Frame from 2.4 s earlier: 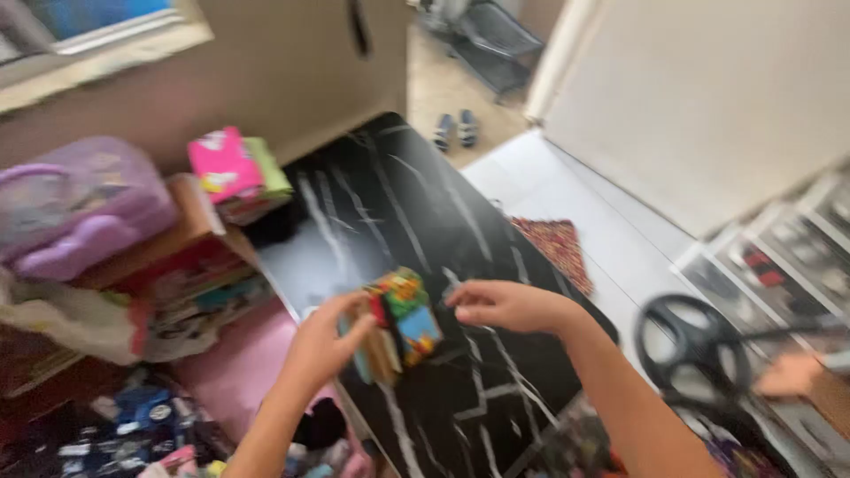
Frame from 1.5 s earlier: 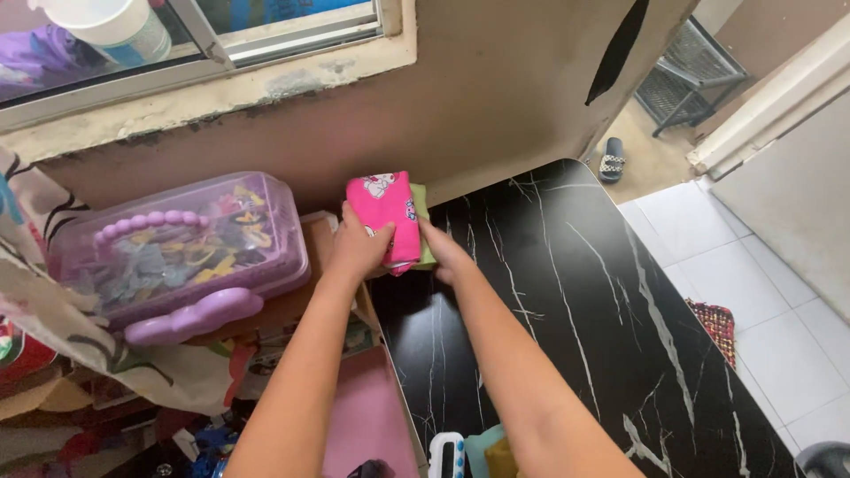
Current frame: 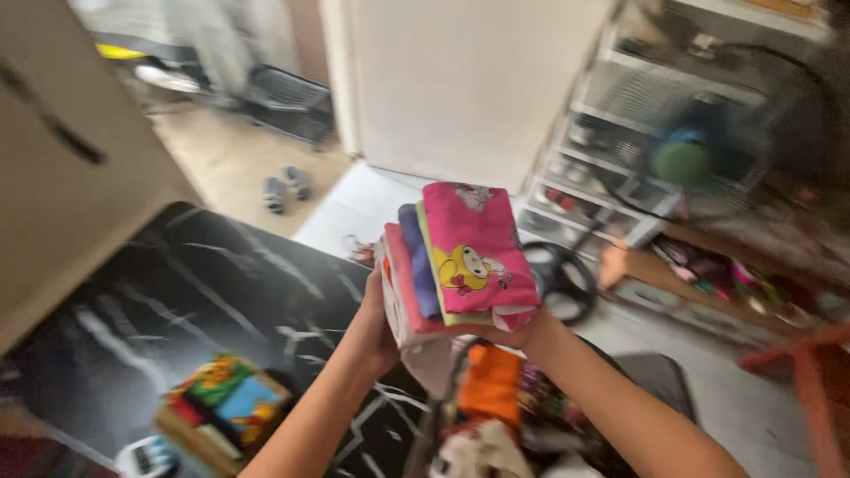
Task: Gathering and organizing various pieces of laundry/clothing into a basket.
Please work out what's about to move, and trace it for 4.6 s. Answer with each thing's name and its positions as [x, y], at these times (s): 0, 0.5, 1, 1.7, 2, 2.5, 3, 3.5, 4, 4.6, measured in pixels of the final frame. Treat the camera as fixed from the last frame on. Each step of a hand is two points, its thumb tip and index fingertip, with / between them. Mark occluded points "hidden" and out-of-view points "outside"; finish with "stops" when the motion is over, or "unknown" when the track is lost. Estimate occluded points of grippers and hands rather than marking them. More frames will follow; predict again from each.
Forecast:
stack of folded clothes with pink cartoon top: [465, 259] [679, 372] [640, 397] [630, 427] [619, 420] [627, 402] [625, 389] [610, 394] [637, 389] [637, 389]
folded colorful Winnie the Pooh cloth: [228, 401] [228, 401] [228, 401] [228, 401] [228, 401] [228, 401] [228, 401] [228, 401] [228, 401] [295, 376]
folded mustard and teal clothes: [193, 445] [193, 445] [193, 445] [193, 445] [193, 445] [193, 445] [193, 445] [193, 445] [193, 445] [242, 412]
left hand: [386, 260]/[430, 257] [576, 335]/[626, 349] [573, 362]/[604, 371] [591, 388]/[575, 372] [570, 379]/[590, 383] [575, 379]/[574, 357] [570, 391]/[566, 338] [563, 393]/[560, 340] [437, 379]/[436, 361] [264, 426]/[262, 428]
right hand: [480, 275]/[454, 260] [697, 362]/[651, 359] [662, 386]/[628, 391] [621, 431]/[645, 372] [617, 404]/[614, 387] [635, 391]/[631, 369] [588, 387]/[600, 348] [584, 393]/[594, 352] [489, 329]/[488, 302] [285, 361]/[294, 339]

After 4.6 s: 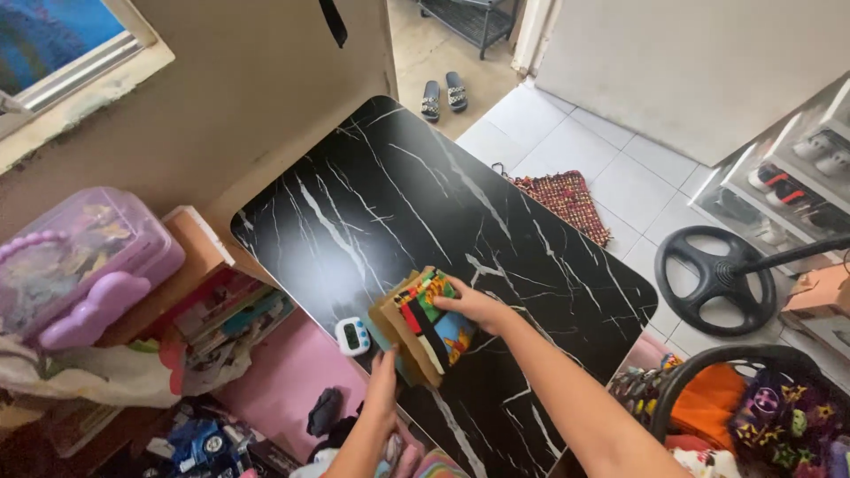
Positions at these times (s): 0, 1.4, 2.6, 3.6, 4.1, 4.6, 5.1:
folded colorful Winnie the Pooh cloth: [436, 319] outside outside [747, 422] [757, 444] [777, 433] [804, 367]
folded tan cloth: [412, 335] outside outside [788, 419] outside outside outside
folded mustard and teal clothes: [390, 337] [792, 441] [670, 354] outside outside outside [565, 380]
left hand: [392, 349]/[386, 346] [775, 414]/[731, 371] [626, 357]/[649, 350] outside outside [668, 462]/[692, 428] [531, 361]/[552, 343]
right hand: [434, 303]/[439, 280] outside/[764, 461] [848, 469]/[789, 427] [741, 386]/[720, 364] [719, 419]/[684, 389] outside/[755, 422] [820, 427]/[820, 371]

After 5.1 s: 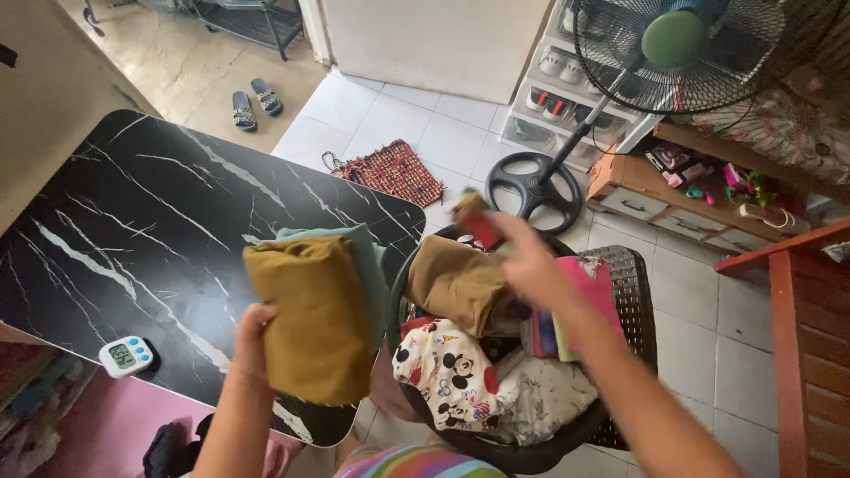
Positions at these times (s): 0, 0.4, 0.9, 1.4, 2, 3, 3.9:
folded colorful Winnie the Pooh cloth: [478, 223] [457, 280] [486, 275] hidden hidden hidden hidden
folded mustard and teal clothes: [313, 313] [347, 294] [409, 282] [469, 271] [472, 275] [454, 285] [447, 277]
left hand: [270, 310]/[304, 287] [303, 293]/[333, 284] [368, 276]/[393, 269] [453, 302]/[472, 296] [485, 299]/[447, 233] [466, 316]/[427, 245] [482, 330]/[478, 252]
right hand: [492, 262]/[493, 222] [440, 307]/[438, 273] [454, 308]/[447, 273] [489, 252]/[484, 234] [484, 254]/[466, 213] [464, 277]/[465, 233] [525, 322]/[546, 270]

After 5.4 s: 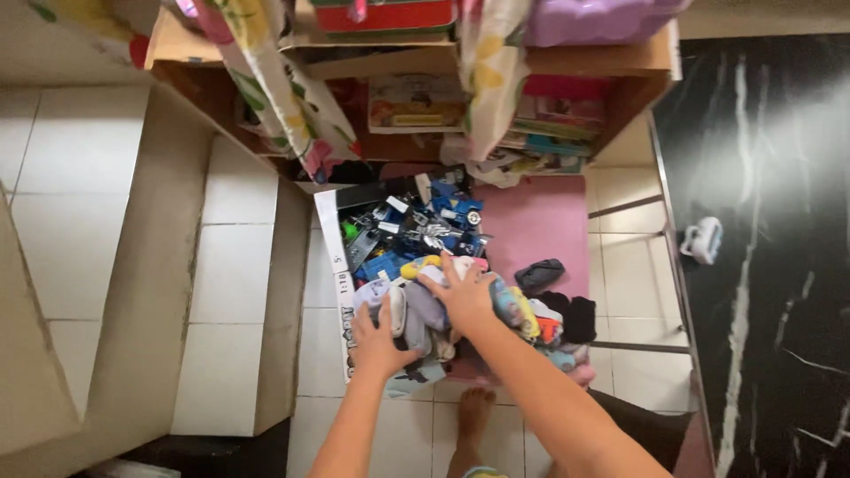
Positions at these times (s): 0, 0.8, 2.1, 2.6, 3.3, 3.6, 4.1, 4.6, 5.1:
bunch of white and light blue socks: [467, 276] [455, 289] [466, 257] [472, 258] [769, 354] outside outside outside outside
bunch of yellow and white rolled socks: [398, 289] [395, 285] [391, 261] [382, 255] [525, 290] outside outside outside outside
left hand: [417, 356]/[383, 294] [430, 335]/[410, 283] [399, 282]/[417, 253] [394, 272]/[398, 257] [543, 339]/[529, 294] outside outside outside outside
right hand: [455, 338]/[418, 274] [443, 294]/[428, 281] [467, 266]/[461, 246] [473, 257]/[468, 237] [771, 333]/[768, 287] outside outside outside outside

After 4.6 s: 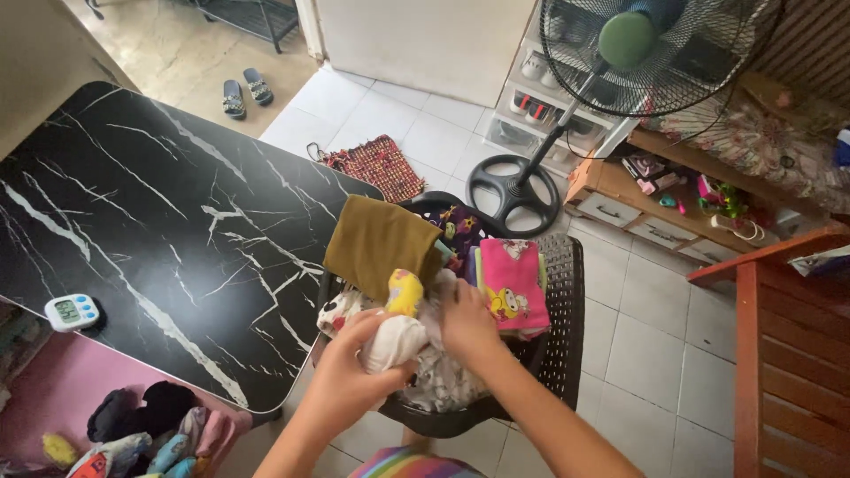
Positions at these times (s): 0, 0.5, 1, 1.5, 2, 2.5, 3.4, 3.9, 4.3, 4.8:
folded mustard and teal clothes: [382, 247] [382, 247] [382, 247] [382, 247] [367, 231] [383, 238] [379, 221] [396, 219] stops
bunch of yellow and white rolled socks: [396, 325] [448, 322] [464, 342] [459, 338] [461, 333] [461, 333] [466, 325] [484, 319] stops
left hand: [408, 367]/[400, 323] [455, 397]/[473, 354] [467, 366]/[463, 333] [418, 279]/[414, 253] [403, 263]/[399, 206] [403, 282]/[422, 230] [418, 273]/[415, 214] [160, 470]/[159, 448] outside outside
right hand: [443, 312]/[451, 288] [475, 324]/[465, 297] [497, 340]/[490, 328] [448, 358]/[451, 303] [429, 256]/[417, 234] [444, 266]/[429, 235] [463, 320]/[473, 309] [198, 403]/[198, 384] outside outside

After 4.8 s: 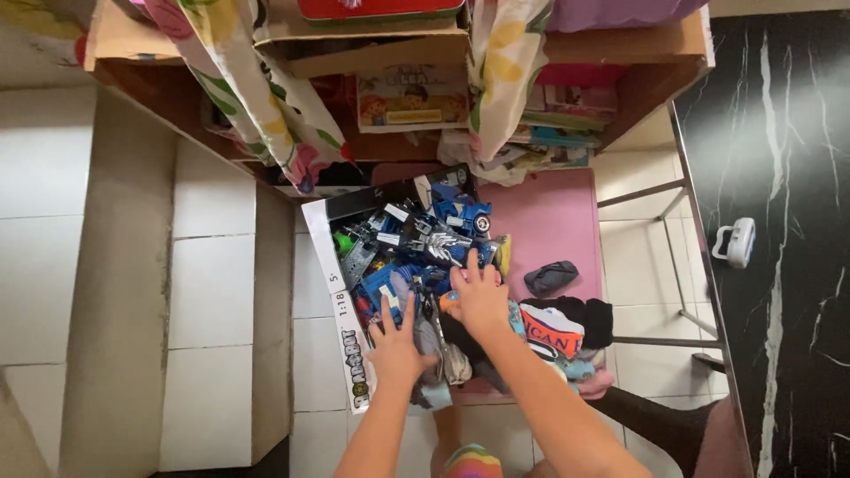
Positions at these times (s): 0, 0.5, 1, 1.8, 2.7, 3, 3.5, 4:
pink and orange socks: [465, 288] [450, 288] [456, 284] [805, 447] outside outside outside outside
bunch of grey, black and blue striped socks: [409, 339] [406, 318] [405, 312] outside outside outside hidden hidden
left hand: [433, 362]/[408, 294] [420, 353]/[419, 300] [417, 348]/[416, 300] outside/[755, 395] outside outside outside outside
right hand: [453, 314]/[454, 271] [453, 297]/[448, 270] [463, 302]/[466, 264] [810, 441]/[834, 414] outside outside outside outside

